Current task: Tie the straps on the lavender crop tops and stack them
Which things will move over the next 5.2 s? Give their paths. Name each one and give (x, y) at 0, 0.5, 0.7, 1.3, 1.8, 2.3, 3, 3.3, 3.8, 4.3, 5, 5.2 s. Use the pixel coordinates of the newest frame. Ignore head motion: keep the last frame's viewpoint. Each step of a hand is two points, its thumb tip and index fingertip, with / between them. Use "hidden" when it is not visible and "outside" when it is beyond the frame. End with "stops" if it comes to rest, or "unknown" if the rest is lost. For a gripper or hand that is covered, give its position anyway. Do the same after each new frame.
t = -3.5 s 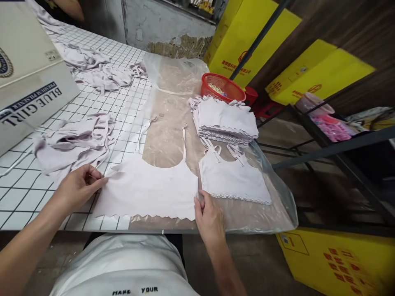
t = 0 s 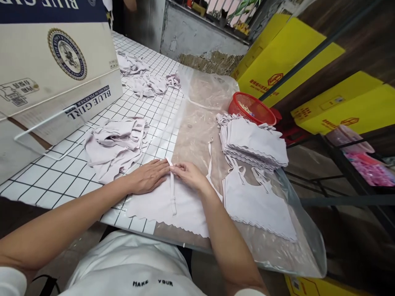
left hand: (166, 179)/(174, 170) (164, 174)/(175, 167) (166, 177)/(173, 170) (161, 182)/(162, 181) (166, 176)/(164, 181) (164, 183)/(161, 179) (163, 182)/(160, 182) stops
right hand: (167, 165)/(174, 172) (183, 216)/(179, 225) (191, 164)/(185, 164) (168, 175)/(168, 175) (167, 174)/(168, 174) (169, 175)/(171, 179) (167, 177)/(169, 180) (166, 174)/(167, 177) (166, 179)/(167, 181) (165, 179)/(167, 181) (166, 179)/(170, 183) (167, 179)/(171, 184)

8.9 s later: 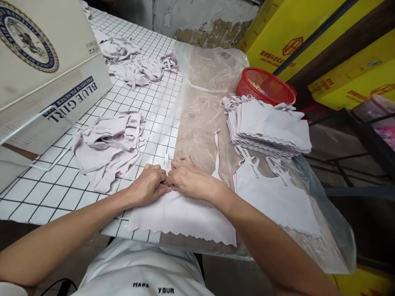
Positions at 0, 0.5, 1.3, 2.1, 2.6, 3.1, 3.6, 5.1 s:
lavender crop top: (180, 214) (183, 213) (185, 209) (189, 213) (191, 214) (193, 221) (189, 216) (196, 219)
left hand: (169, 188)/(163, 189) (171, 185)/(168, 188) (170, 183)/(166, 187) (159, 202)/(172, 185) (223, 194)/(228, 184) (220, 196)/(227, 186) (216, 182)/(228, 187) (197, 195)/(196, 189)
right hand: (169, 183)/(175, 192) (174, 176)/(181, 186) (170, 140)/(169, 146) (207, 165)/(208, 158) (218, 162)/(216, 159) (248, 230)/(233, 219) (226, 192)/(227, 198) (214, 178)/(212, 179)

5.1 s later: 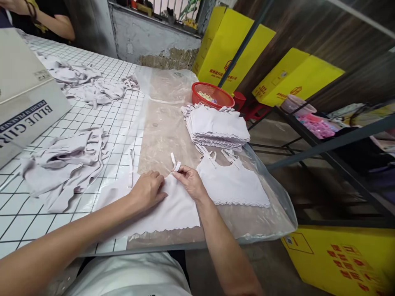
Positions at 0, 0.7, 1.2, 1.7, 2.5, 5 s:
lavender crop top: (162, 212) (152, 202) (153, 205) (155, 205) (156, 205) outside
left hand: (163, 192)/(162, 186) (163, 179)/(166, 184) (163, 192)/(162, 188) (164, 190)/(162, 193) (165, 188)/(163, 193) unknown
right hand: (171, 171)/(172, 173) (165, 179)/(165, 180) (166, 181)/(168, 184) (164, 184)/(166, 187) (167, 186)/(169, 191) (227, 220)/(226, 213)

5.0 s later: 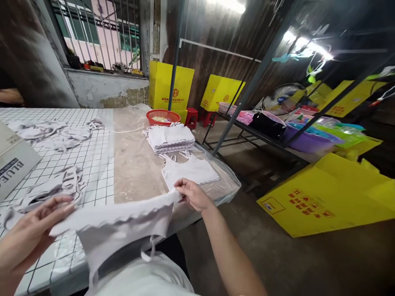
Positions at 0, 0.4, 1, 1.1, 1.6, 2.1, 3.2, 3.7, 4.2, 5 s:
lavender crop top: (122, 224) (158, 136) (191, 167) (192, 171) (189, 173) (192, 170) stops
lavender crop top: (49, 189) hidden hidden hidden hidden (40, 184) (117, 173) (113, 166) (121, 164) (122, 174)
right hand: (175, 187)/(176, 185) (186, 128)/(188, 126) (212, 162)/(214, 163) (213, 166)/(215, 167) (214, 169)/(215, 170) (149, 173)/(150, 176) (143, 180)/(143, 176) (135, 178)/(139, 170) (128, 158)/(125, 161) (151, 185)/(158, 183)

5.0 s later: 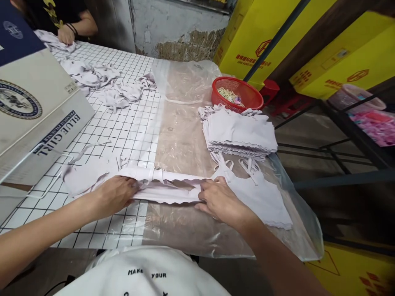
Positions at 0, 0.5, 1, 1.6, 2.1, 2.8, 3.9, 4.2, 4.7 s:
lavender crop top: (167, 187) (167, 192) (165, 192) (170, 197) (172, 196) (173, 197) (187, 191) (171, 184) (166, 193)
left hand: (138, 198)/(138, 195) (145, 185)/(144, 179) (156, 168)/(157, 167) (191, 175)/(189, 174) (192, 175)/(192, 175) (190, 172)/(192, 173) (211, 153)/(194, 151) (148, 112)/(143, 129) (129, 184)/(116, 182)
right hand: (195, 204)/(205, 210) (193, 184)/(192, 182) (188, 172)/(188, 172) (197, 170)/(197, 173) (200, 170)/(198, 169) (205, 166)/(203, 164) (217, 196)/(194, 182) (204, 195)/(196, 187) (212, 191)/(221, 199)

